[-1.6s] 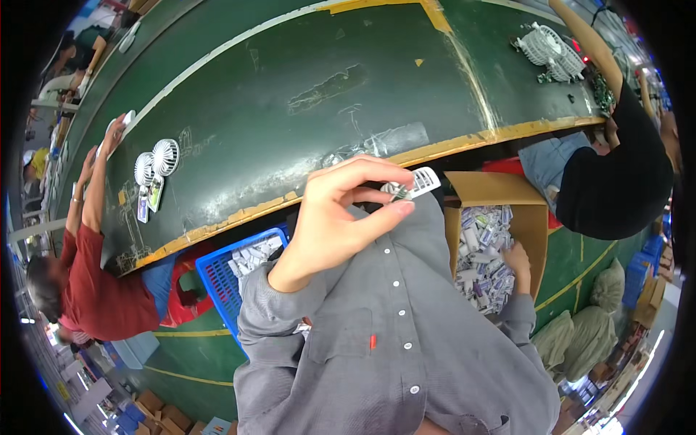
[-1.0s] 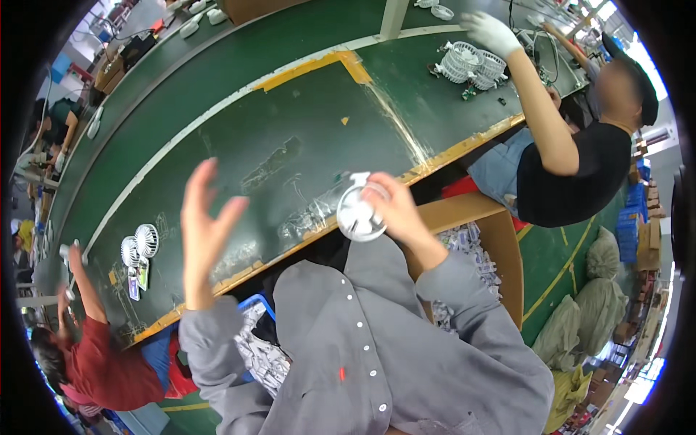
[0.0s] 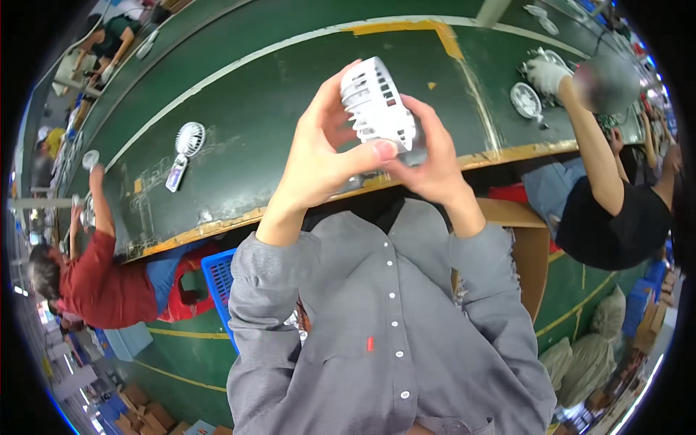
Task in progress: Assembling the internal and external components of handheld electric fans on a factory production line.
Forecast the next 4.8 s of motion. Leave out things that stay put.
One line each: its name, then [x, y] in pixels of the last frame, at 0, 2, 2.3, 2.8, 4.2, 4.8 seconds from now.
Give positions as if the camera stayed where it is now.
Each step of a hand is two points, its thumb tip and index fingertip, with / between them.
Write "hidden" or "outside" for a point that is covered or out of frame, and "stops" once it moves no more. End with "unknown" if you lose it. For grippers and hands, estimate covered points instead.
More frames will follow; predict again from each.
white round fan head: [375, 101] [375, 191] [371, 171] hidden [395, 202] [395, 199]
white fan handle with green battery: [413, 147] [449, 183] [432, 180] [401, 181] [428, 200] [424, 195]
left hand: [390, 146]/[358, 68] [384, 210]/[371, 174] [357, 181]/[370, 162] [403, 185]/[389, 152] [396, 195]/[395, 173] [401, 191]/[401, 175]
right hand: [383, 158]/[398, 103] [457, 156]/[444, 144] [445, 158]/[428, 150] [397, 171]/[405, 156] [441, 174]/[413, 170] [451, 166]/[416, 166]

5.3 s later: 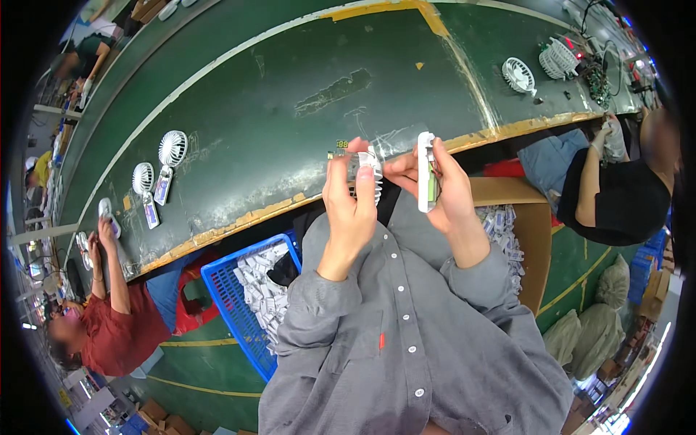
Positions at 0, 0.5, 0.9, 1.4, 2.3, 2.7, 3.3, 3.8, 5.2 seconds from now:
white round fan head: [370, 177] [393, 174] [430, 197] [513, 73] [523, 73] stops
white fan handle with green battery: [426, 173] [510, 260] hidden hidden hidden hidden hidden hidden hidden
white round fan head: [173, 148] [173, 148] [173, 148] [173, 148] [173, 148] [274, 87] [403, 126] hidden [319, 81]
white fan handle with purple battery: [163, 187] [163, 187] [163, 187] [163, 187] [163, 187] [223, 170] [425, 144] [506, 176] [489, 260]
left hand: [362, 168]/[357, 143] [385, 167]/[373, 128] [449, 209]/[432, 136] [175, 165]/[147, 174] [197, 141]/[164, 134] [288, 96]/[258, 60] [414, 157]/[369, 61] [440, 163]/[451, 106] [340, 126]/[338, 114]
right hand: [442, 140]/[412, 156] [508, 242]/[507, 241] [431, 217]/[444, 173] [521, 92]/[530, 79] [371, 157]/[370, 132] [369, 182]/[373, 156] [411, 163]/[412, 139] [542, 155]/[493, 156] [495, 245]/[488, 246]

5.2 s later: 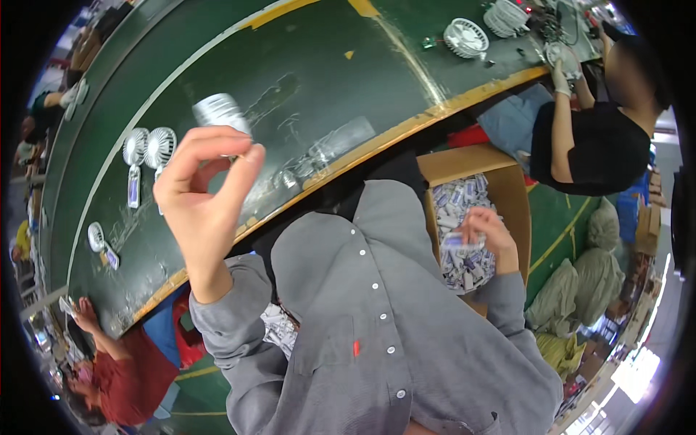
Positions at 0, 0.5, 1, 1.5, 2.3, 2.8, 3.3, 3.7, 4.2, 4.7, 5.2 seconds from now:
white round fan head: [221, 115] [392, 127] [433, 53] [471, 36] stops
white round fan head: [160, 147] [160, 147] [160, 147] [160, 147] [163, 143] [281, 56] [263, 115] [368, 115] [367, 205] [361, 191] [354, 179]
white fan handle with purple battery: [166, 188] [166, 188] [166, 188] [166, 188] [244, 129] [347, 78] [432, 105] [432, 117] [391, 230] [368, 260] [467, 258]
left hand: [257, 154]/[250, 144] [449, 131]/[454, 101] [349, 112]/[290, 31] [243, 211]/[196, 189] [182, 151]/[141, 139] [312, 105]/[252, 18] [294, 129]/[262, 105] [376, 142]/[352, 79] [368, 198]/[383, 188] [359, 251]/[370, 245] [306, 183]/[309, 172]
right hand: [467, 222]/[459, 224] [411, 178]/[424, 143] [430, 72]/[442, 58] [468, 34]/[481, 31] [307, 161]/[297, 135] [327, 100]/[334, 52] [408, 106]/[403, 108] [468, 100]/[416, 118] [421, 225]/[378, 218] [382, 275]/[373, 271] [472, 249]/[463, 248]

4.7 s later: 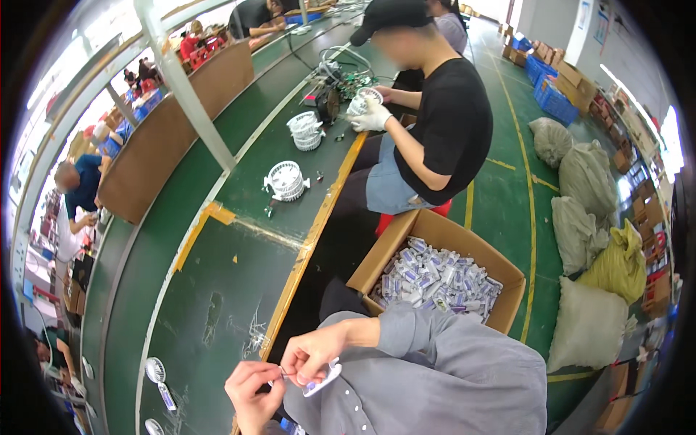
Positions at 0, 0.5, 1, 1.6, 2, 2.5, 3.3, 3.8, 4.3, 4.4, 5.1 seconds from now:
white round fan head: [270, 345] [264, 339] [314, 327] [298, 169] [287, 172] stops
white fan handle with purple battery: [322, 378] [416, 321] hidden hidden hidden hidden hidden hidden hidden hidden hidden
white round fan head: [154, 370] [154, 370] [154, 370] [154, 370] [155, 371] [183, 311] [229, 333] [265, 327] [252, 334] [248, 336] [308, 354]
white fan handle with purple battery: [167, 397] [167, 397] [167, 397] [167, 397] [172, 403] [207, 290] [268, 315] [320, 347] [284, 352] [293, 353] [348, 354]
left hand: [279, 377]/[277, 371] [237, 356]/[232, 350] [287, 327]/[285, 322] [160, 386]/[142, 390] [166, 363]/[144, 360] [194, 329]/[150, 290] [255, 332]/[238, 315] [275, 375]/[271, 359] [254, 366]/[245, 361] [257, 365]/[247, 359] [306, 380]/[306, 372]
right hand: [304, 383]/[303, 384] [407, 314]/[403, 318] [317, 337]/[311, 299] [296, 161]/[305, 161] [334, 117]/[337, 111] [220, 298]/[200, 282] [245, 264]/[266, 320] [287, 364]/[291, 365] [258, 350]/[258, 369] [270, 356]/[263, 368] [343, 366]/[324, 378]

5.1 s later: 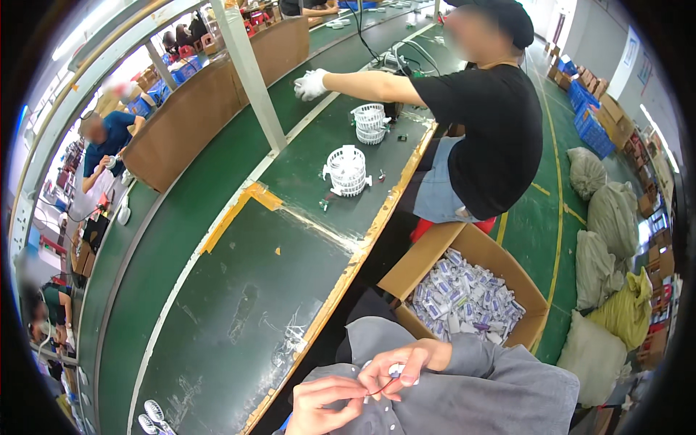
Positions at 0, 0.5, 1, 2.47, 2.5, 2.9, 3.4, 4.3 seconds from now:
white round fan head: [369, 374] [374, 383] [313, 367] [312, 299] [313, 278] [339, 178] [348, 160] [345, 158]
white fan handle with purple battery: [402, 373] [419, 371] [389, 378] hidden hidden hidden hidden hidden
white round fan head: [153, 410] [153, 410] [153, 410] hidden hidden hidden [171, 385] [243, 336]
left hand: [362, 400]/[365, 392] [375, 399]/[377, 390] [339, 395]/[338, 386] [240, 352]/[222, 333] [221, 353]/[202, 337] [166, 399]/[154, 403] [183, 384]/[163, 383] [273, 340]/[236, 304]
right hand: [406, 388]/[377, 397] [419, 387]/[397, 396] [355, 390]/[358, 393] [316, 312]/[312, 293] [315, 294]/[313, 274] [335, 204]/[332, 191] [355, 184]/[349, 169] [307, 332]/[285, 291]

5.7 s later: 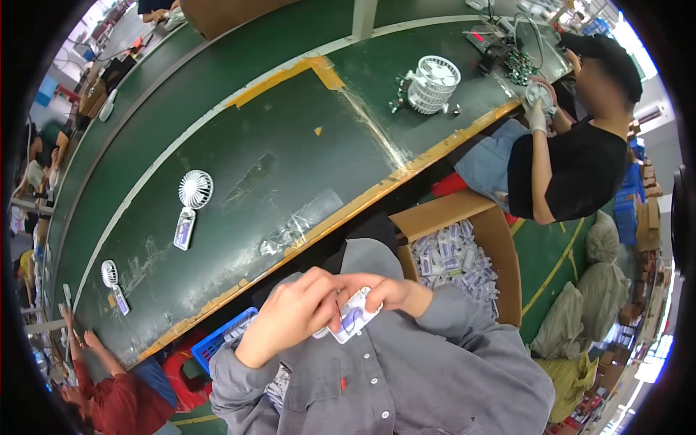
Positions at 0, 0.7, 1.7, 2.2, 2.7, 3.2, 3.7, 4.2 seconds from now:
white fan handle with purple battery: [353, 315] [364, 309] [404, 295] hidden hidden hidden hidden hidden
white round fan head: [109, 273] [109, 273] [109, 273] [109, 273] [114, 270] [157, 196] [256, 162] [212, 241]
white fan handle with purple battery: [121, 301] [121, 301] [121, 301] [121, 301] hidden hidden hidden [364, 166]
left hand: [333, 300]/[341, 288] [348, 318]/[335, 316] [306, 304]/[309, 292] [341, 252]/[344, 243] [127, 274]/[109, 276] [196, 211]/[160, 203] [285, 183]/[242, 130] [226, 236]/[191, 200]
right hand: [368, 307]/[328, 300] [360, 305]/[351, 307] [416, 276]/[413, 283] [349, 266]/[350, 223] [381, 107]/[384, 108] [426, 79]/[431, 75] [308, 204]/[315, 151] [360, 176]/[332, 177]

